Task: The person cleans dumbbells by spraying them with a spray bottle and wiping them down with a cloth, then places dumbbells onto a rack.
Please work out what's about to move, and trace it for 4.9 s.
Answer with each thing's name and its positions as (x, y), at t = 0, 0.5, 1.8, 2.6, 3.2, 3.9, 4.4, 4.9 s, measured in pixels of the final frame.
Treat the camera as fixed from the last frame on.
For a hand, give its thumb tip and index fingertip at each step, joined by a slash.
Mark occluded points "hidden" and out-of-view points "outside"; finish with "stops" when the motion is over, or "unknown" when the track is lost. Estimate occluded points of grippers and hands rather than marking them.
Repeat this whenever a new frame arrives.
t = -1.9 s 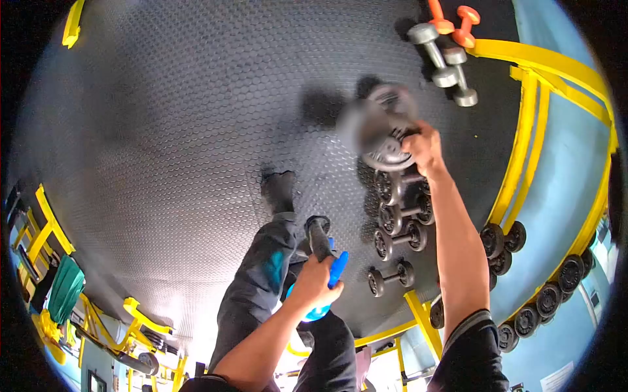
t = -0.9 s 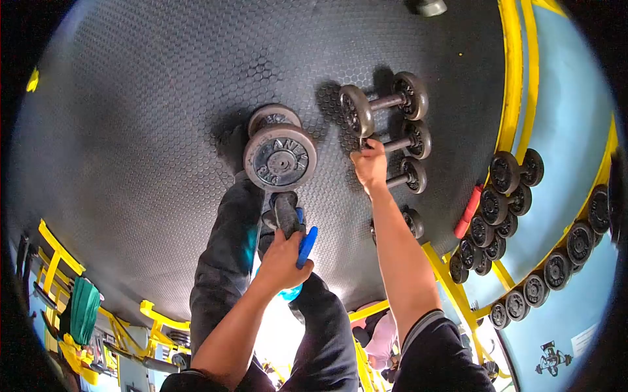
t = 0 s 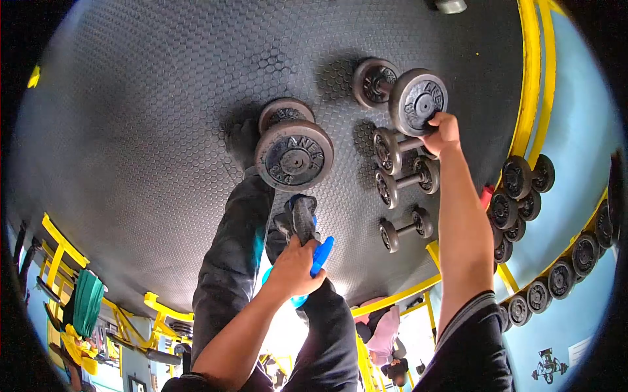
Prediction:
blue spray bottle: (300, 281) (321, 287) (275, 251) (240, 225) (229, 215) (195, 178) (231, 179) (256, 201)
blue and gray cloth: (299, 218) (325, 224) (296, 174) (332, 133) (334, 192) (281, 145) (275, 141) (277, 129)
left hand: (321, 272)/(314, 247) (337, 280)/(337, 254) (275, 236)/(257, 212) (239, 215)/(217, 193) (231, 207)/(207, 185) (202, 173)/(184, 151) (228, 174)/(208, 153) (253, 192)/(231, 169)
right hand: (430, 118)/(422, 106) (355, 214)/(343, 211) (311, 193)/(303, 168) (334, 121)/(310, 126) (344, 165)/(315, 167) (288, 142)/(294, 150) (293, 136)/(292, 144) (287, 119)/(291, 131)

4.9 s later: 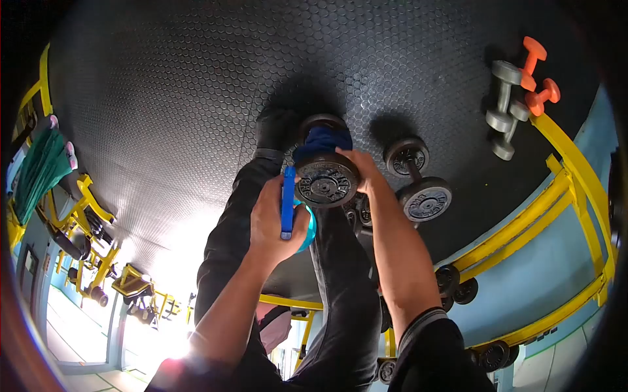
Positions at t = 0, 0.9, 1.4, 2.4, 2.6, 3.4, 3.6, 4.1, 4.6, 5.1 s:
blue spray bottle: (297, 218) (268, 272) (261, 261) (258, 258) (263, 261) (268, 268) (268, 260) (269, 263) stops
blue and gray cloth: (322, 145) (335, 152) (312, 125) (322, 144) (335, 157) (369, 117) (373, 118) (339, 96) (371, 159) (329, 134)
black plate dumbbell: (326, 165) (306, 170) (333, 124) (327, 126) (327, 126) (327, 126) (327, 126) (327, 126) (327, 126) (297, 125)
left hand: (297, 208)/(292, 178) (270, 264)/(267, 237) (265, 254)/(268, 233) (265, 251)/(267, 230) (268, 253)/(268, 233) (271, 260)/(273, 240) (270, 258)/(271, 236) (273, 256)/(273, 235) (276, 256)/(277, 234) (280, 254)/(283, 234)
right hand: (337, 146)/(331, 154) (304, 190)/(330, 176) (292, 159)/(312, 147) (319, 154)/(317, 158) (333, 180)/(339, 167) (360, 152)/(358, 135) (344, 148)/(349, 137) (339, 104)/(359, 90) (388, 148)/(375, 135) (345, 130)/(339, 111)

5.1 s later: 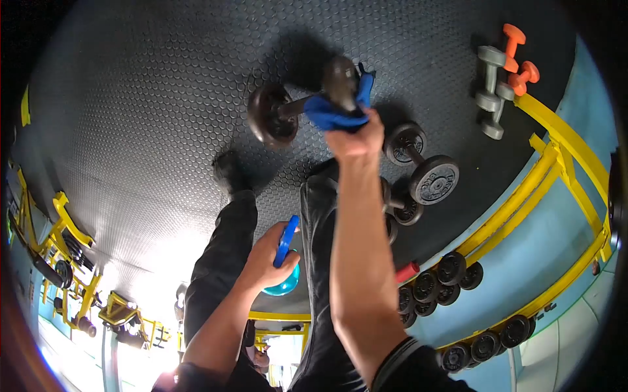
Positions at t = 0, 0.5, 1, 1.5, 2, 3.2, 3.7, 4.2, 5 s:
blue spray bottle: (283, 267) (241, 256) (241, 263) (253, 268) (280, 251) (256, 238) (255, 239) (243, 264) (213, 234)
blue and gray cloth: (341, 110) (320, 157) (279, 124) (344, 219) (358, 131) (331, 135) (288, 74) (325, 203) (178, 187)
black plate dumbbell: (302, 104) (295, 130) (306, 127) (299, 120) (299, 120) (299, 120) (299, 120) (299, 120) (288, 147)
left hand: (293, 253)/(294, 228) (245, 237)/(239, 216) (243, 247)/(237, 224) (267, 268)/(258, 238) (286, 247)/(278, 220) (259, 230)/(250, 203) (258, 237)/(250, 208) (251, 249)/(247, 218) (213, 223)/(198, 199)
right hand: (360, 103)/(349, 86) (326, 168)/(323, 141) (292, 124)/(289, 109) (340, 242)/(338, 227) (335, 141)/(364, 124) (288, 181)/(282, 164) (270, 112)/(273, 107) (305, 217)/(309, 217) (284, 195)/(295, 169)

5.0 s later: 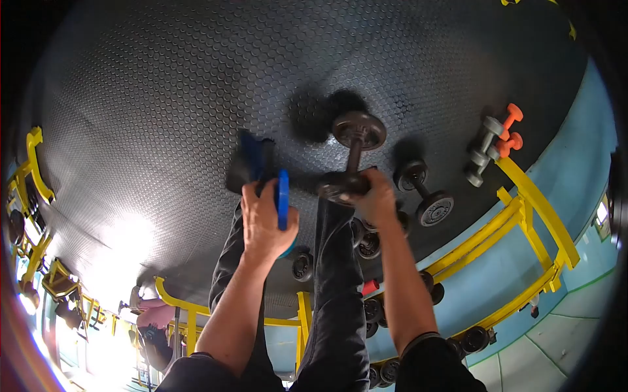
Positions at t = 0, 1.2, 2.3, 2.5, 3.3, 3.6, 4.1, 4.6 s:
blue spray bottle: (284, 220) (299, 269) (567, 333) (557, 323) (507, 322) (514, 311) stops
blue and gray cloth: (250, 162) (311, 206) (563, 318) (551, 312) (507, 312) (515, 299) (519, 294) (514, 297)
black plate dumbbell: (353, 157) (333, 192) (392, 354) (375, 354) (473, 360) (494, 338) (495, 325) (492, 320)
left hand: (286, 209)/(273, 181) (308, 267)/(308, 236) (552, 341)/(552, 325) (545, 331)/(539, 320) (501, 325)/(500, 317) (509, 313)/(510, 303) (513, 309)/(515, 299) (509, 310)/(510, 302)
right hand: (344, 196)/(359, 177) (333, 176)/(335, 178) (409, 357)/(402, 355) (400, 351)/(389, 347) (482, 356)/(482, 356) (503, 336)/(503, 336) (504, 324)/(504, 325) (501, 324)/(498, 323)

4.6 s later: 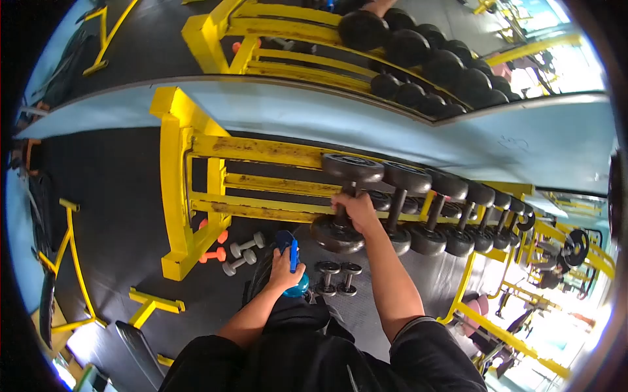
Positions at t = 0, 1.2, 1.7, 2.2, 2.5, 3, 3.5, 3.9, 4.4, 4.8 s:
blue spray bottle: (295, 275) (291, 288) (322, 282) (316, 284) (315, 301) (321, 358) (324, 378) outside outside (329, 390)
blue and gray cloth: (284, 241) (297, 268) (328, 257) (319, 261) (324, 287) (333, 347) (331, 359) (295, 381) (353, 377) (357, 352)
black plate dumbbell: (344, 202) (332, 191) (337, 195) (344, 202) stops
left hand: (300, 266)/(294, 248) (299, 277)/(297, 250) (330, 272)/(321, 236) (324, 276)/(320, 242) (322, 292)/(325, 263) (325, 351)/(328, 333) (329, 375)/(334, 360) outside/(324, 385) outside (331, 384)/(323, 379)
right hand: (336, 198)/(341, 195) (341, 254)/(342, 241) (350, 254)/(354, 239) (351, 278)/(364, 263) (355, 317)/(369, 306) (346, 353)/(356, 339) (337, 357)/(331, 343) (318, 359)/(310, 360) (364, 376)/(355, 370) (361, 354)/(360, 347)

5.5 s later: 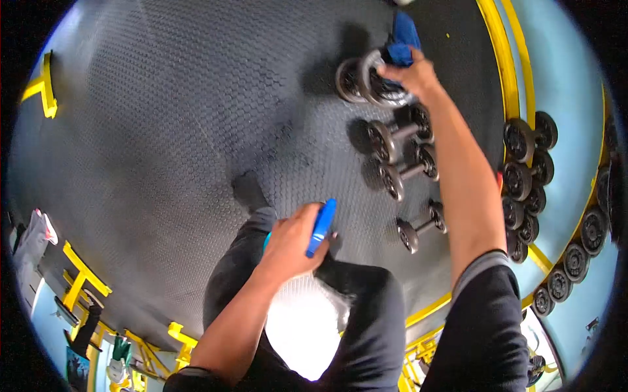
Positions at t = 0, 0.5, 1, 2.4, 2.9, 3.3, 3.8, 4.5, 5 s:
blue spray bottle: (299, 238) (254, 202) (263, 197) (235, 230) (266, 239) (264, 252) (265, 244) (264, 245) hidden
blue and gray cloth: (402, 41) (395, 67) (324, 121) hidden (337, 156) (331, 148) (297, 116) (285, 106) hidden
black plate dumbbell: (373, 79) (367, 85) (327, 115) (328, 113) (333, 117) (322, 113) (324, 112) (326, 117) (329, 112)
left hand: (320, 237)/(317, 207) (282, 204)/(278, 170) (289, 178)/(281, 159) (255, 201)/(237, 182) (277, 204)/(260, 187) (283, 216)/(268, 185) (277, 216)/(268, 183) (275, 213)/(261, 189) unknown
right hand: (389, 69)/(412, 50) (375, 70)/(383, 68) (287, 149)/(305, 135) (265, 115)/(280, 112) (324, 148)/(316, 146) (320, 140)/(322, 134) (268, 134)/(273, 127) (295, 165)/(288, 153) (298, 127)/(310, 121)

